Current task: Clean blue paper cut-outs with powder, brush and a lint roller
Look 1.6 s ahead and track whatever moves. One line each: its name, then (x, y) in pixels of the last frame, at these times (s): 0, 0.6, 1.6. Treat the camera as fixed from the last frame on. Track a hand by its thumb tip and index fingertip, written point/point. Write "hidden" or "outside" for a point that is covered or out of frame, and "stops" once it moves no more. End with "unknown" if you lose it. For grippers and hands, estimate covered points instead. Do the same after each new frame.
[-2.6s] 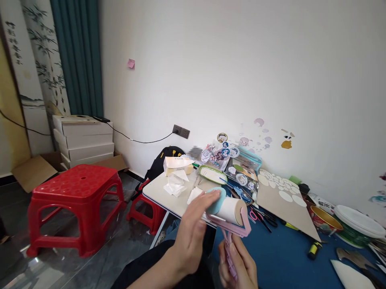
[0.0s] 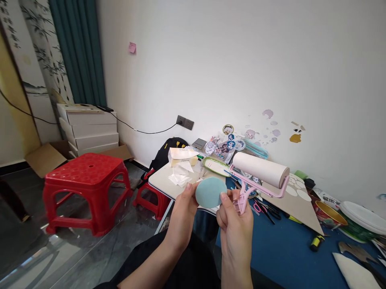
pink lint roller: (257, 178) (224, 177) (209, 205)
light blue paper circle: (210, 193) (191, 191) hidden
left hand: (192, 180)/(211, 179) (193, 186)/(202, 171) (209, 208)/(209, 173)
right hand: (223, 191)/(232, 201) (214, 196)/(204, 202) (221, 225)/(215, 211)

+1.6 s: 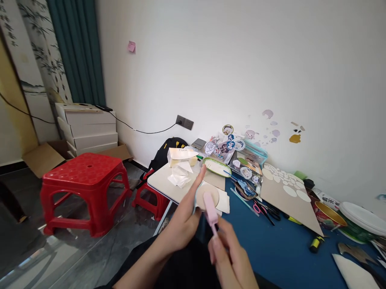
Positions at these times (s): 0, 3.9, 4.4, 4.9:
pink lint roller: (209, 206) (232, 204) (228, 203) (246, 194)
left hand: (209, 208)/(209, 173) (222, 210)/(228, 176) (213, 200)/(221, 173) (225, 215)/(228, 179)
right hand: (221, 225)/(215, 211) (238, 230)/(231, 214) (232, 233)/(226, 213) (232, 228)/(228, 212)

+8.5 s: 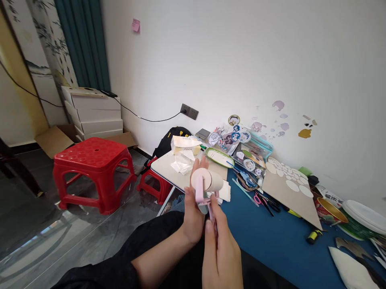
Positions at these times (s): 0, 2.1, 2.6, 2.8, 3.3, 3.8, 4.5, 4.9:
pink lint roller: (205, 189) (217, 180) (234, 181) (222, 186) (216, 193) (228, 183) (264, 183) (271, 183)
light blue paper circle: (204, 207) (208, 174) (225, 183) (214, 179) hidden hidden (215, 177) (224, 186)
left hand: (181, 173)/(193, 155) (200, 174)/(213, 155) (215, 185)/(221, 162) (211, 183)/(218, 162) (207, 189)/(215, 162) (209, 177)/(222, 164) (207, 172)/(217, 164) (215, 180)/(229, 175)
right hand: (212, 226)/(210, 202) (215, 207)/(209, 195) (221, 211)/(218, 200) (221, 211)/(217, 200) (227, 213)/(221, 199) (233, 210)/(228, 195) (250, 199)/(245, 194) (236, 196)/(243, 194)

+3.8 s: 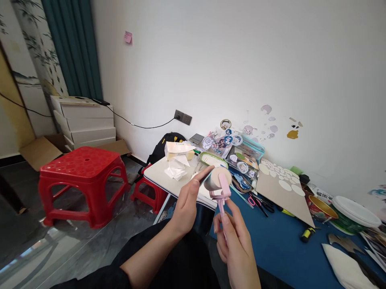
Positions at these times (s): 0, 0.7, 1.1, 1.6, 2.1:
pink lint roller: (220, 186) (252, 184) (258, 184) (264, 188) (224, 187)
light blue paper circle: hidden (206, 181) (214, 190) (218, 191) (192, 198)
left hand: (200, 181)/(212, 168) (198, 177)/(208, 168) (206, 184)/(219, 178) (192, 179)/(207, 170) (175, 174)/(194, 166)
right hand: (224, 213)/(220, 199) (240, 200)/(236, 196) (226, 198)/(234, 196) (229, 199)/(240, 197) (225, 221)/(233, 201)

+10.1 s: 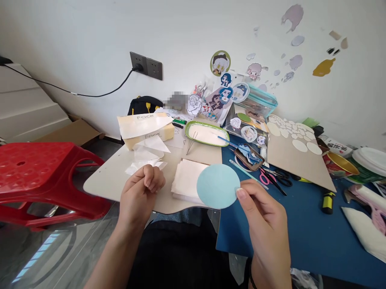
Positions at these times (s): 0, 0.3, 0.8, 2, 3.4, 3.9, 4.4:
light blue paper circle: (218, 186) (218, 188) (212, 176) (200, 177) stops
left hand: (160, 183)/(147, 188) (159, 185)/(146, 191) (160, 186)/(149, 193) (212, 247)/(220, 263) (230, 128)/(245, 146) outside unknown
right hand: (240, 190)/(238, 205) (239, 193)/(238, 209) (225, 177)/(224, 188) (281, 181)/(273, 200) unknown

